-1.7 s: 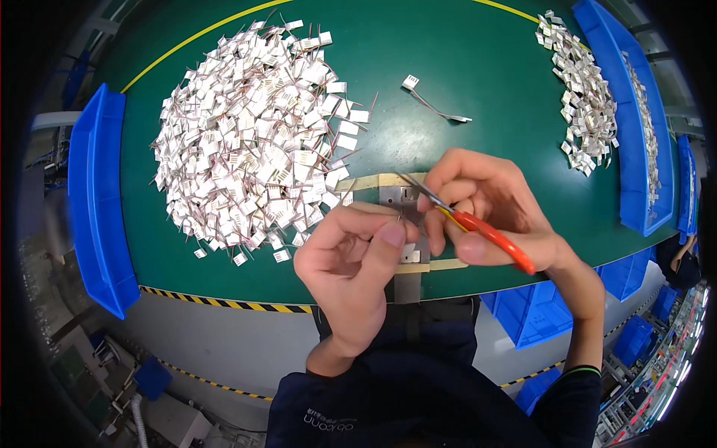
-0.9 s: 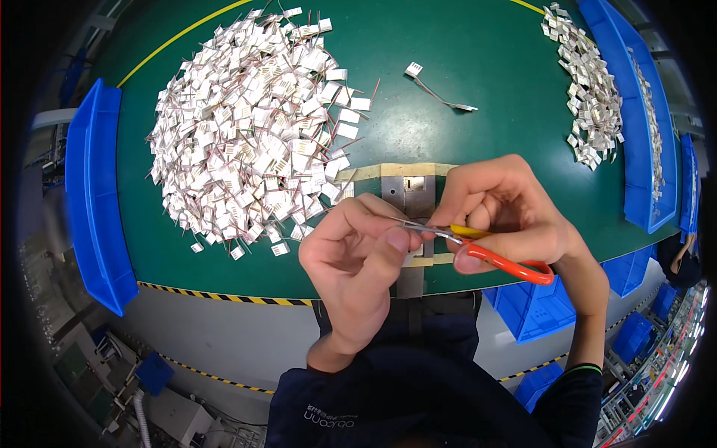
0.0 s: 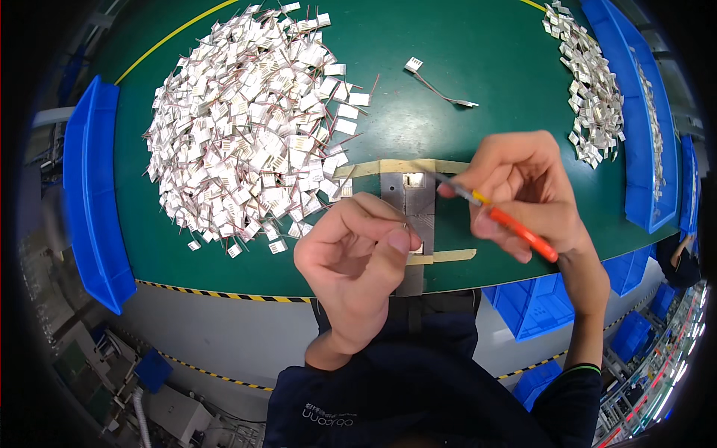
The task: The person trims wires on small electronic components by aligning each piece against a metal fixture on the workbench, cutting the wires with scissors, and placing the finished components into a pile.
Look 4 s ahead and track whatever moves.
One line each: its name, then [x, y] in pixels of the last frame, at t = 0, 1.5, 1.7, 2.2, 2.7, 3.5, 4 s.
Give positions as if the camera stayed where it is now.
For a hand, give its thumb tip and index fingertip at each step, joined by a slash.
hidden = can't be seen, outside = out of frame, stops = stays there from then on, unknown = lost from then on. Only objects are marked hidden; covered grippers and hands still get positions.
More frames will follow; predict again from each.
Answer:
scissors with orange and yellow handles: [493, 211] [496, 169] [461, 196] [443, 189] [445, 170] [432, 157] [445, 156]
small white component with wires: [413, 66] [450, 188] [425, 217] [411, 199] [410, 189] stops
left hand: [403, 232]/[393, 238] [388, 226]/[386, 188] [402, 227]/[405, 211] [393, 216]/[395, 205] [393, 211]/[393, 201] [391, 215]/[397, 207] [392, 225]/[395, 222]
right hand: [476, 215]/[460, 201] [467, 188]/[462, 134] [441, 221]/[430, 174] [432, 201]/[426, 167] [433, 183]/[432, 145] [425, 174]/[416, 130] [436, 178]/[421, 124]

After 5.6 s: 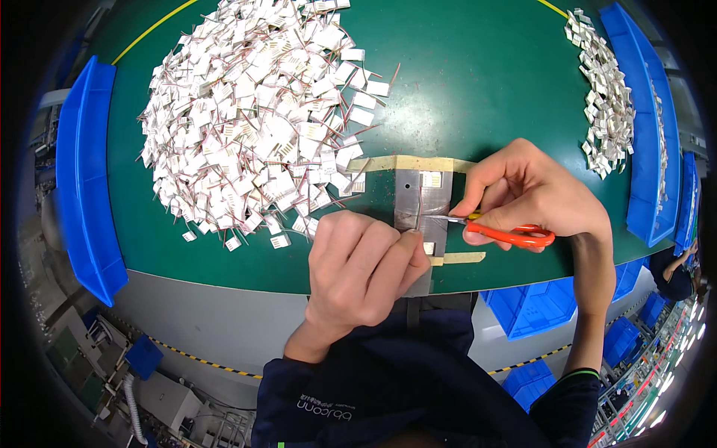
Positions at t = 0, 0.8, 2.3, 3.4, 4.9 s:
scissors with orange and yellow handles: [487, 228] [484, 232] [467, 206] [474, 215] [498, 197]
small white component with wires: hidden hidden [422, 229] [443, 244] [443, 216]
right hand: [481, 227]/[470, 224] [469, 234]/[469, 227] [440, 239]/[435, 178] [449, 252]/[439, 194] [456, 225]/[476, 165]

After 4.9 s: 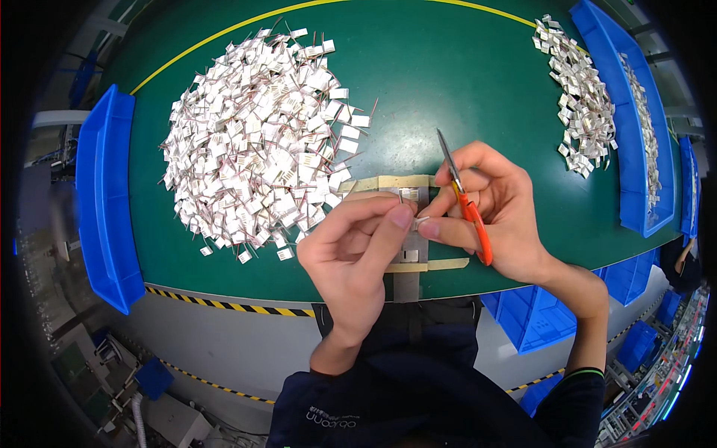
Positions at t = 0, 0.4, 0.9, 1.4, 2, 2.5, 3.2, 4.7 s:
scissors with orange and yellow handles: [466, 203] [464, 212] [478, 235] [481, 253] [479, 255] [476, 256] [456, 241] [461, 226]
small white component with wires: [417, 223] [417, 234] [408, 265] [419, 278] [418, 280] [417, 280] [414, 263] [415, 241]
left hand: [397, 215]/[393, 198] [398, 223]/[393, 208] [389, 238]/[390, 240] [408, 252]/[405, 256] [408, 254]/[406, 260] [407, 255]/[405, 259] [402, 240]/[399, 241] [402, 234]/[400, 219]
right hand: [430, 230]/[443, 177] [428, 239]/[431, 190] [460, 269]/[446, 220] [463, 267]/[455, 246] [470, 269]/[454, 247] [468, 265]/[453, 243] [428, 271]/[425, 220] [427, 249]/[435, 198]

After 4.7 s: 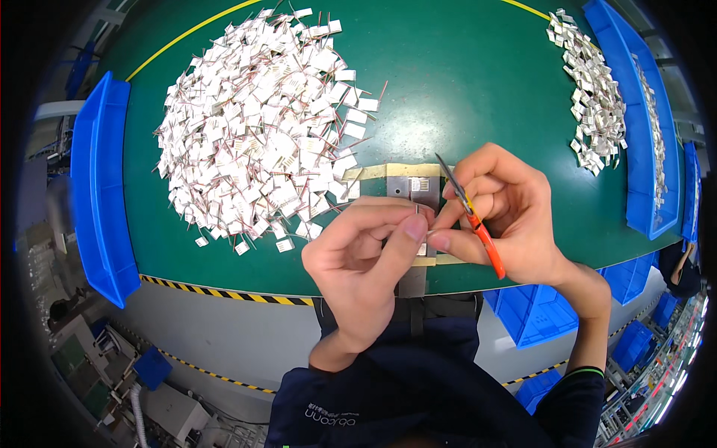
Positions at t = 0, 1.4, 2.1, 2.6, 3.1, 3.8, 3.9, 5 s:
scissors with orange and yellow handles: [475, 221] [476, 172] [470, 190] [478, 189] [476, 203] [481, 203] [481, 207] [483, 255]
small white component with wires: [426, 235] [421, 188] [432, 218] [432, 215] [449, 241] [436, 216] [436, 217] [407, 275]
left hand: [413, 227]/[410, 211] [390, 207]/[385, 199] [416, 227]/[414, 215] [398, 232]/[395, 231] [437, 247]/[436, 220] [416, 217]/[414, 203] [417, 216]/[414, 203] [402, 245]/[393, 250]
right hand: [438, 244]/[448, 189] [449, 184]/[456, 149] [440, 213]/[450, 164] [447, 210]/[454, 163] [451, 240]/[440, 196] [445, 224]/[455, 169] [445, 227]/[454, 171] [471, 297]/[453, 235]

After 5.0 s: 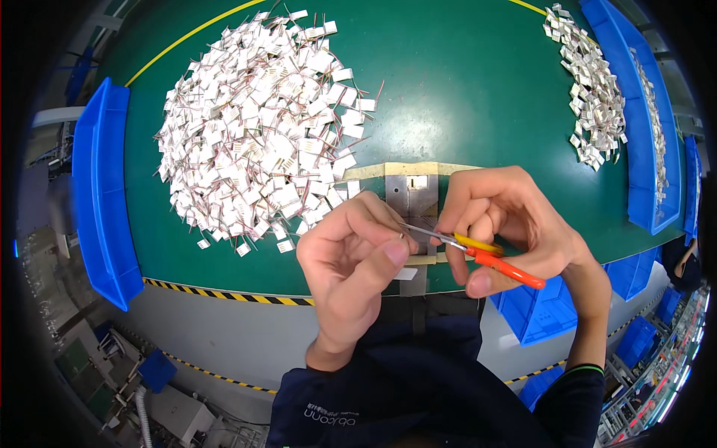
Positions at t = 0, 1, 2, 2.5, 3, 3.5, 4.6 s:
scissors with orange and yellow handles: [482, 253] [475, 258] [487, 201] [500, 141] [477, 112] stops
small white component with wires: [406, 273] [405, 276] [375, 263] [334, 197] hidden hidden hidden
left hand: [400, 243]/[391, 249] [402, 250]/[393, 252] [361, 242]/[356, 245] [311, 210]/[313, 192] [291, 302]/[325, 249] [177, 353]/[193, 342] [362, 263]/[356, 258]
right hand: [470, 295]/[452, 233] [470, 260]/[448, 246] [472, 208]/[462, 187] [483, 124]/[487, 95] [476, 296]/[463, 273] [345, 364]/[351, 377] unknown

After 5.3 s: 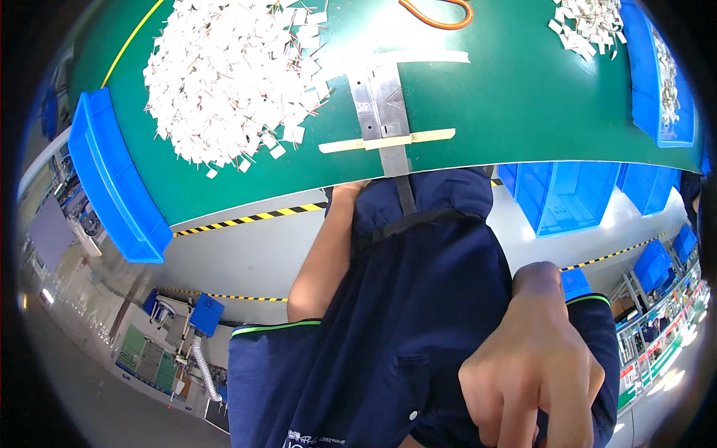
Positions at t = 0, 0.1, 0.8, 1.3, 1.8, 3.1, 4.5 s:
right hand: outside outside outside outside outside [449, 152]/[460, 162] [430, 153]/[433, 150]

